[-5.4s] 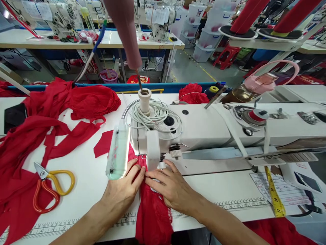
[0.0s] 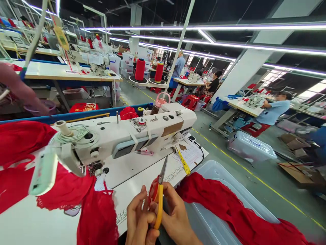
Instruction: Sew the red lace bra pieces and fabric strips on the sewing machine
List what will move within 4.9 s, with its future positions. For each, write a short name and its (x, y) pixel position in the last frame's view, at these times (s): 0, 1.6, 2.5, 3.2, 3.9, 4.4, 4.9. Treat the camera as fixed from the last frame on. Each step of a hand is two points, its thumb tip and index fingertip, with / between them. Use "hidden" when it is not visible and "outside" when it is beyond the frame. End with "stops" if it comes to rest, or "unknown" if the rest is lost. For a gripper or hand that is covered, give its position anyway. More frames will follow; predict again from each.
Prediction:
red lace bra piece: (89, 201) (47, 229) (18, 222) (21, 217) (21, 215) (18, 217) (22, 216)
scissors with red and yellow handles: (158, 194) (163, 160) stops
right hand: (152, 199)/(154, 183) (88, 204)/(86, 197) (86, 211)/(87, 188) (92, 200)/(90, 189) (93, 196)/(97, 195) (96, 193)/(100, 195) (101, 186)/(103, 194)

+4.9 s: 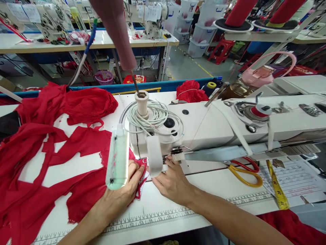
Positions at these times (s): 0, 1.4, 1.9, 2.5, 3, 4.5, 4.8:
red lace bra piece: (97, 180) (99, 183) (99, 183) (99, 179) (119, 187) (101, 185) (115, 193)
left hand: (135, 175)/(145, 166) (133, 176)/(144, 166) (138, 179)/(147, 168) (134, 172)/(143, 162) (122, 154)/(127, 157) (132, 168)/(138, 167) (139, 165)/(140, 163)
right hand: (154, 171)/(156, 179) (153, 169)/(147, 167) (154, 170)/(145, 165) (156, 166)/(157, 173) (138, 201)/(135, 188) (155, 176)/(144, 180) (157, 173)/(145, 176)

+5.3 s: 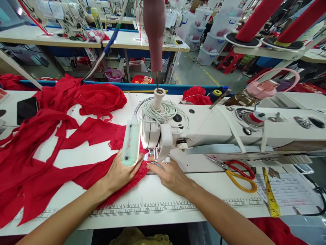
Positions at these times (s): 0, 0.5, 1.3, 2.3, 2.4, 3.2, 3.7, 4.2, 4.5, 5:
red lace bra piece: (120, 177) (119, 178) (112, 170) (113, 172) (113, 172) (114, 174) (114, 172) (112, 171) stops
left hand: (140, 159)/(142, 158) (138, 159)/(143, 156) (137, 166)/(141, 161) (142, 163)/(143, 158) (141, 163)/(143, 157) unknown
right hand: (159, 165)/(147, 167) (158, 165)/(147, 167) (143, 172)/(147, 153) (153, 163)/(152, 160) (152, 163)/(152, 162) (143, 171)/(147, 154) (143, 173)/(149, 159) (144, 172)/(149, 159) (144, 173)/(149, 159) (148, 170)/(148, 161)

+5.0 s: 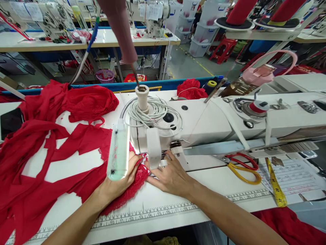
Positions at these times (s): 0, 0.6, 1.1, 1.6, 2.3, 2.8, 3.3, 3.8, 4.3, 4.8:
red lace bra piece: (106, 180) (108, 179) (109, 178) (105, 176) (104, 180) (119, 186) (118, 186) (109, 180) (106, 178) (103, 177)
left hand: (133, 164)/(138, 161) (134, 165)/(141, 159) (136, 165)/(142, 160) (135, 168)/(144, 160) (138, 164)/(142, 158) (136, 156)/(134, 156) (136, 156)/(135, 151) (138, 164)/(142, 161) (137, 162)/(140, 162) (138, 165)/(143, 160)
right hand: (146, 175)/(146, 165) (147, 173)/(145, 158) (147, 173)/(145, 158) (147, 176)/(147, 162) (149, 173)/(153, 170) (150, 172)/(146, 161) (149, 172)/(146, 161) (149, 171)/(148, 163) (150, 171)/(154, 171) (150, 171)/(155, 171)

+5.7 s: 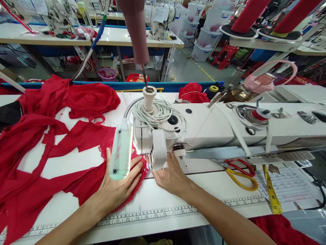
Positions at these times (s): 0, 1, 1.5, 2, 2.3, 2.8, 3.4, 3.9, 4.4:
red lace bra piece: (101, 176) (103, 170) (104, 176) (105, 173) (102, 168) (102, 156) (103, 164) stops
left hand: (136, 175)/(145, 165) (135, 167)/(142, 160) (136, 168)/(143, 168) (132, 180)/(141, 172) (135, 175)/(136, 166) (128, 164)/(130, 157) (133, 173)/(138, 171) (133, 173)/(138, 173) (134, 172)/(142, 165)
right hand: (154, 165)/(151, 168) (156, 165)/(161, 174) (151, 170)/(150, 170) (150, 172)/(145, 165) (152, 166)/(141, 155) (152, 172)/(141, 165) (152, 169)/(140, 162) (155, 163)/(142, 157) (155, 162)/(141, 156)

